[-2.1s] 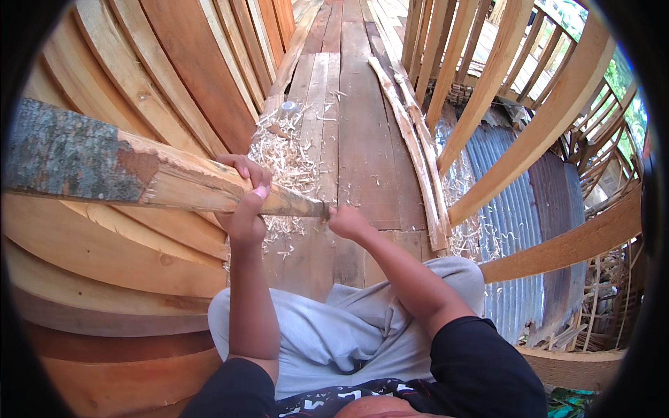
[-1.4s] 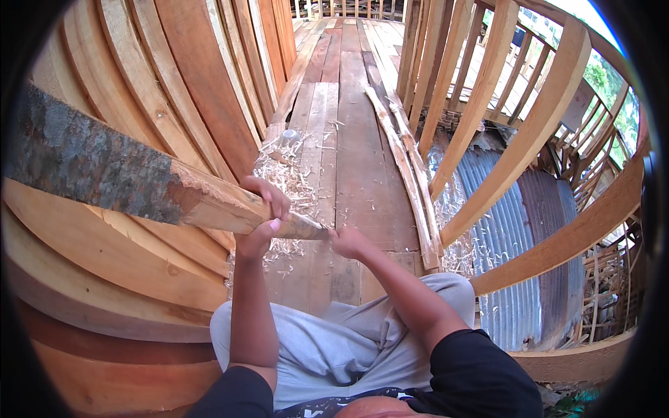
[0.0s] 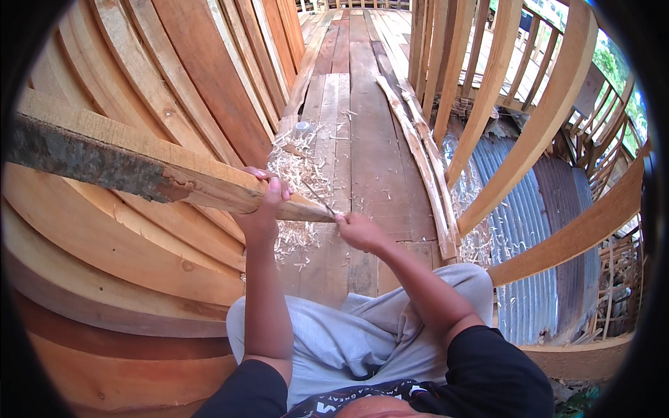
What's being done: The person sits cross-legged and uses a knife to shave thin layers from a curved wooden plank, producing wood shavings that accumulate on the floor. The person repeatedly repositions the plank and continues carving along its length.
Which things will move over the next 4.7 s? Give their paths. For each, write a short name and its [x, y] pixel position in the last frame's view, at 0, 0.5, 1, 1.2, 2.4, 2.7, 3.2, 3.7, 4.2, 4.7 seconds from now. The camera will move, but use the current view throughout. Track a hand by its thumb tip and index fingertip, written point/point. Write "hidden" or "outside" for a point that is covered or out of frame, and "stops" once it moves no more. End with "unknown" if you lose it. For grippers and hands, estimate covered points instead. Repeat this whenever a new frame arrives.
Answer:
long wooden plank with bark edge: [214, 186] [214, 188] [225, 191] [231, 193] [224, 203] [245, 198] [233, 201] [228, 209] [232, 206] [226, 205]
carving knife: [324, 205] [306, 203] [312, 197] [322, 204] [316, 208] [323, 199] [345, 212] [311, 211] [336, 213] [315, 202]
left hand: [277, 181]/[259, 174] [271, 178]/[253, 172] [279, 181]/[258, 170] [290, 184]/[266, 171] [279, 190]/[258, 179] [300, 188]/[279, 177] [286, 192]/[264, 182] [280, 197]/[258, 186] [285, 198]/[263, 188] [280, 200]/[258, 186]
right hand: [336, 214]/[347, 233] [322, 209]/[330, 225] [328, 210]/[336, 224] [330, 207]/[336, 225] [332, 200]/[339, 224] [347, 201]/[345, 219] [350, 214]/[352, 223] [340, 207]/[339, 223] [349, 214]/[348, 223] [342, 204]/[338, 220]

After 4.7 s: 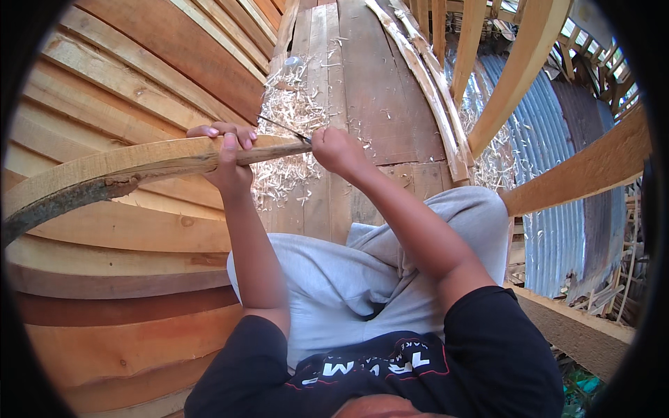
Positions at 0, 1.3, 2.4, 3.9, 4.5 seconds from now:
long wooden plank with bark edge: [182, 157] [194, 133] [187, 146] [185, 156] [182, 161]
carving knife: [295, 133] [333, 140] [299, 131] [310, 140] [276, 146]
left hand: [233, 138]/[210, 130] [238, 104]/[219, 113] [209, 119]/[209, 135] [204, 127]/[193, 137] [204, 131]/[190, 138]
right hand: [321, 130]/[324, 147] [340, 144]/[346, 153] [321, 132]/[327, 154] [325, 134]/[332, 154] [314, 134]/[322, 156]

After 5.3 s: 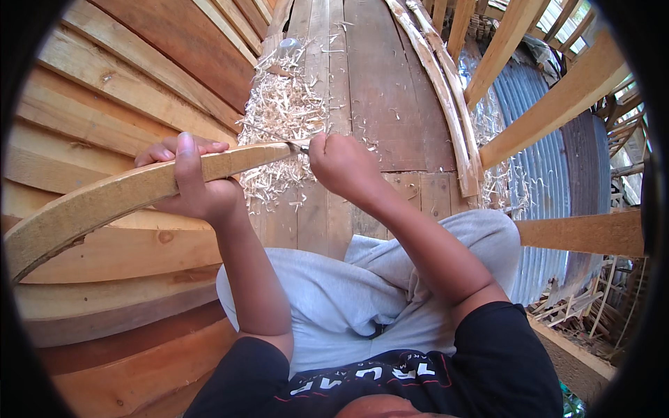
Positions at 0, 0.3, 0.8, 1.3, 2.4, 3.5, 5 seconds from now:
long wooden plank with bark edge: [158, 181] [159, 181] [155, 183] [175, 178] [156, 181] [158, 177] [158, 175]
carving knife: [294, 145] [312, 143] [286, 141] [339, 141] [294, 143] [315, 140] [325, 138]
left hand: [184, 137]/[167, 149] [184, 135]/[171, 152] [180, 134]/[172, 154] [201, 131]/[177, 144] [174, 134]/[174, 150] [174, 132]/[183, 152] [172, 132]/[177, 143]
right hand: [326, 138]/[330, 158] [329, 141]/[336, 158] [325, 137]/[330, 160] [346, 139]/[349, 154] [324, 138]/[329, 158] [333, 136]/[335, 156] [346, 134]/[348, 155]

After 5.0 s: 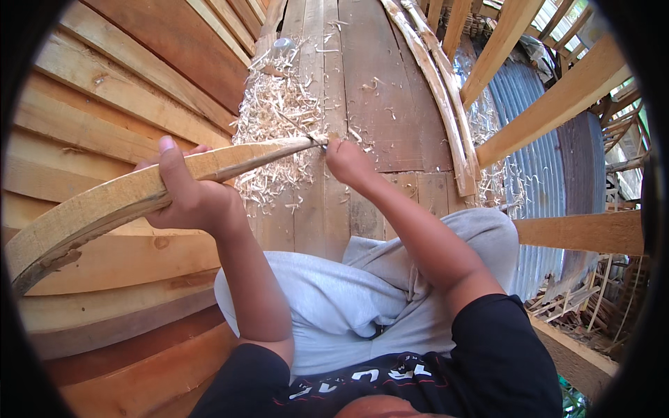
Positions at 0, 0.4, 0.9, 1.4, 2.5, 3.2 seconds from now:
carving knife: [314, 141] [315, 140] [299, 136] [287, 138] [298, 144] [315, 140]
left hand: [160, 145]/[165, 155] [163, 141]/[173, 173] [170, 143]/[179, 175] [157, 143]/[164, 163] [147, 147]/[145, 158] [149, 146]/[153, 160]
right hand: [335, 136]/[337, 158] [332, 140]/[334, 158] [315, 137]/[326, 157] [306, 151]/[318, 159] [306, 152]/[319, 165] [316, 150]/[329, 163]

